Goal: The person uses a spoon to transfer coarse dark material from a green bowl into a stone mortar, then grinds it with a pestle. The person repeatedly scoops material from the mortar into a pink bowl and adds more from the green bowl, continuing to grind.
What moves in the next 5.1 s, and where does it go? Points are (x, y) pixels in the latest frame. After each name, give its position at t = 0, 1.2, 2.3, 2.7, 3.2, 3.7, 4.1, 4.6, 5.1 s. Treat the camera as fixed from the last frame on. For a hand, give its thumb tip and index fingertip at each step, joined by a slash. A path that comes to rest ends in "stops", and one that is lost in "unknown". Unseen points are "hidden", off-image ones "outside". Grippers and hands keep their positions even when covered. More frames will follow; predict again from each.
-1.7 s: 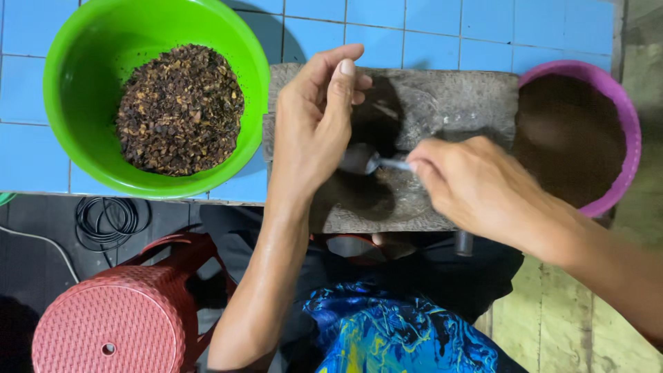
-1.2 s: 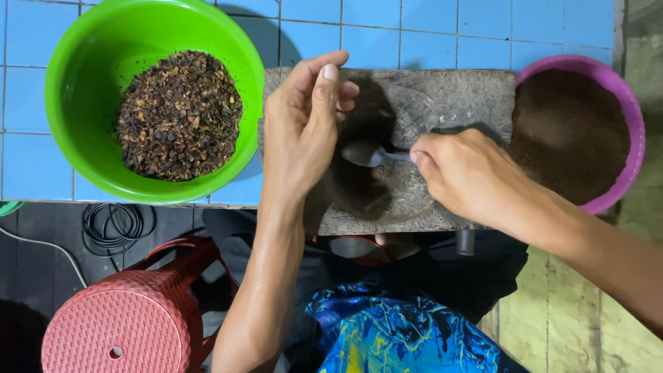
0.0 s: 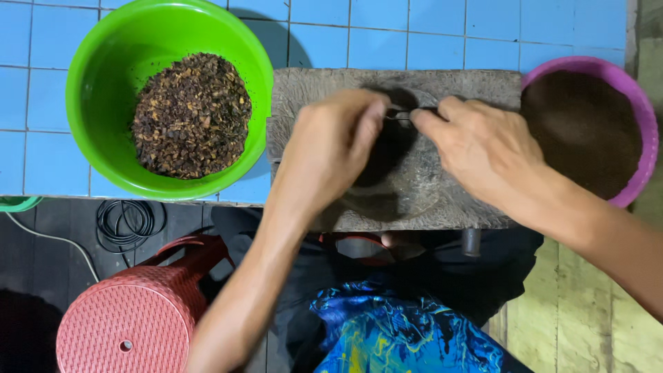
metal spoon: (402, 117) (418, 162) (647, 159) (639, 149) (630, 175) (570, 134) (406, 165) (391, 161) (379, 125)
left hand: (380, 108)/(386, 108) (389, 84)/(344, 125) (651, 159)/(638, 143) (600, 152)/(595, 140) (594, 153)/(592, 141) (559, 79)/(556, 34) (341, 84)/(353, 62) (333, 84)/(345, 64) (333, 84)/(345, 64)
right hand: (445, 136)/(419, 112) (454, 164)/(435, 170) outside/(658, 182) (654, 178)/(644, 170) (649, 214)/(640, 198) (613, 159)/(592, 142) (443, 171)/(442, 182) (422, 158)/(426, 171) (423, 125)/(403, 118)

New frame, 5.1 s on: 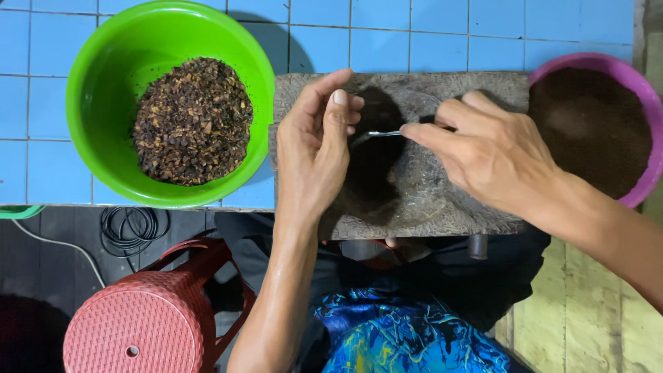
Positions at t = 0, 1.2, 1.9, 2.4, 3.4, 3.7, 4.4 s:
metal spoon: (385, 134) (403, 158) (421, 178) (523, 167) (620, 174) (634, 145) (398, 152)
left hand: (339, 95)/(350, 74) (358, 159)/(367, 174) (394, 177)/(361, 159) (581, 66)/(557, 77) (659, 145)/(640, 139) outside (352, 99)/(368, 86)
right hand: (430, 133)/(409, 126) (465, 170)/(423, 156) (457, 175)/(437, 184) (574, 180)/(540, 175) (636, 205)/(624, 190) (661, 174)/(650, 158) (431, 157)/(437, 169)

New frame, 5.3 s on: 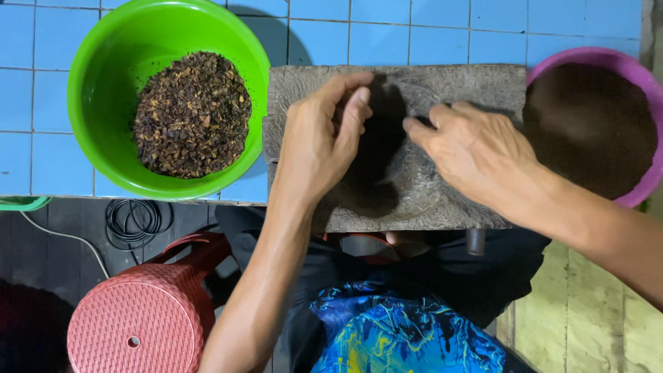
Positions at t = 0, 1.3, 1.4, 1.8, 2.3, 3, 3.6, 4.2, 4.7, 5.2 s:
metal spoon: hidden (416, 172) (451, 167) outside (604, 165) (500, 153) (380, 158) (388, 153) (396, 163) (404, 173)
left hand: (364, 93)/(373, 81) (405, 95)/(406, 96) (468, 72)/(455, 77) outside (641, 137)/(620, 121) (407, 37)/outside (324, 68)/(336, 43) (342, 78)/(356, 57) (357, 139)/(362, 150) (361, 146)/(358, 152)
right hand: (447, 141)/(410, 117) (453, 173)/(433, 177) (491, 171)/(468, 176) outside (616, 194)/(611, 177) (542, 175)/(516, 160) (413, 158)/(422, 177) (446, 162)/(424, 151) (428, 156)/(427, 157) (423, 184)/(426, 197)

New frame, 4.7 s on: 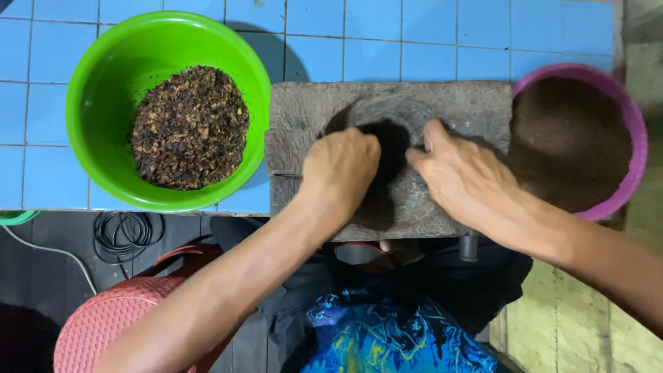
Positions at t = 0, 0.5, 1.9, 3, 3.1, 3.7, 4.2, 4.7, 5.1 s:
metal spoon: (395, 171) (403, 181) (614, 169) (386, 171) (392, 168) (389, 171) (388, 162) stops
left hand: (357, 149)/(362, 159) (360, 155)/(357, 161) (612, 154)/(623, 142) (362, 102)/(376, 82) (360, 102)/(374, 82) (355, 102)/(368, 86) stops
right hand: (426, 165)/(425, 165) (422, 192)/(425, 204) (630, 205)/(624, 194) (409, 166)/(422, 183) (427, 174)/(423, 174) (420, 181)/(423, 172) (434, 143)/(412, 135) (426, 138)/(393, 131) (418, 140)/(393, 135)

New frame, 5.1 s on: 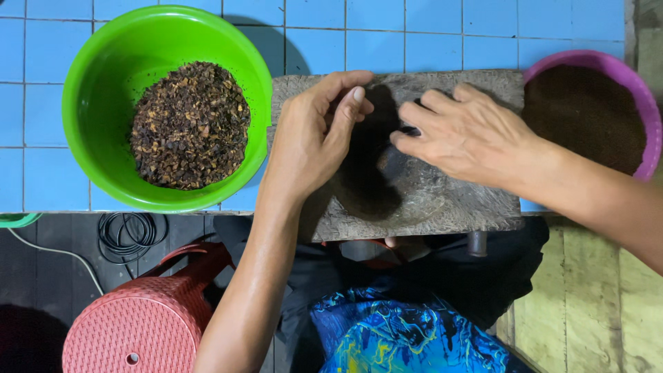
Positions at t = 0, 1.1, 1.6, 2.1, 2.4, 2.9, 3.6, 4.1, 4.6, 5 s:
metal spoon: (390, 157) hidden (407, 181) (423, 177) (575, 166) (648, 149) (403, 173) (388, 171) (390, 159) (390, 162)
left hand: (358, 93)/(371, 78) (364, 150)/(364, 155) (364, 163)/(363, 169) (384, 115)/(380, 131) (588, 88)/(575, 93) outside/(649, 132) (377, 82)/(390, 67) (362, 99)/(380, 85) (359, 98)/(376, 84) (379, 148)/(379, 144)
right hand: (424, 134)/(399, 129) (439, 166)/(434, 172) (439, 176)/(439, 185) (467, 173)/(445, 177) (638, 180)/(610, 170) (662, 187)/(656, 167) (445, 188)/(438, 190) (416, 176)/(431, 193) (443, 146)/(406, 125) (427, 158)/(422, 151)

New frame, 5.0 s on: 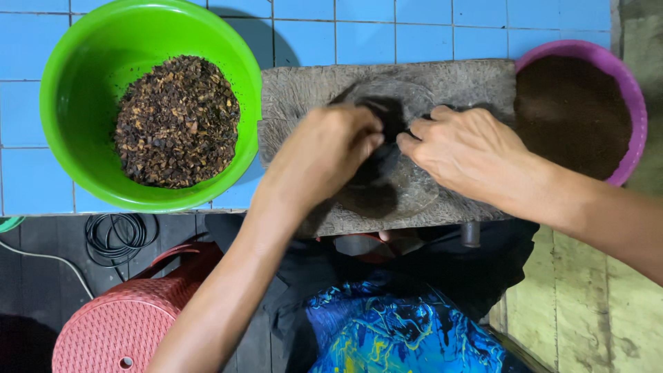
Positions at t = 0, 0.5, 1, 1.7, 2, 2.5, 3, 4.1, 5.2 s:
metal spoon: (387, 154) (397, 160) (412, 177) (608, 152) (513, 146) (386, 164) (390, 155) hidden (419, 174)
left hand: (377, 139)/(377, 135) (355, 151)/(356, 156) (359, 139)/(357, 144) (638, 124)/(625, 115) (507, 53)/(512, 49) (388, 80)/(399, 62) (378, 91)/(390, 77) (361, 151)/(365, 161) (361, 143)/(360, 148)
right hand: (425, 150)/(419, 143) (434, 175)/(433, 175) (448, 164)/(428, 175) (639, 188)/(625, 175) (561, 175)/(533, 146) (411, 162)/(423, 181) (436, 144)/(410, 133) (413, 148)/(429, 150) (472, 164)/(447, 174)

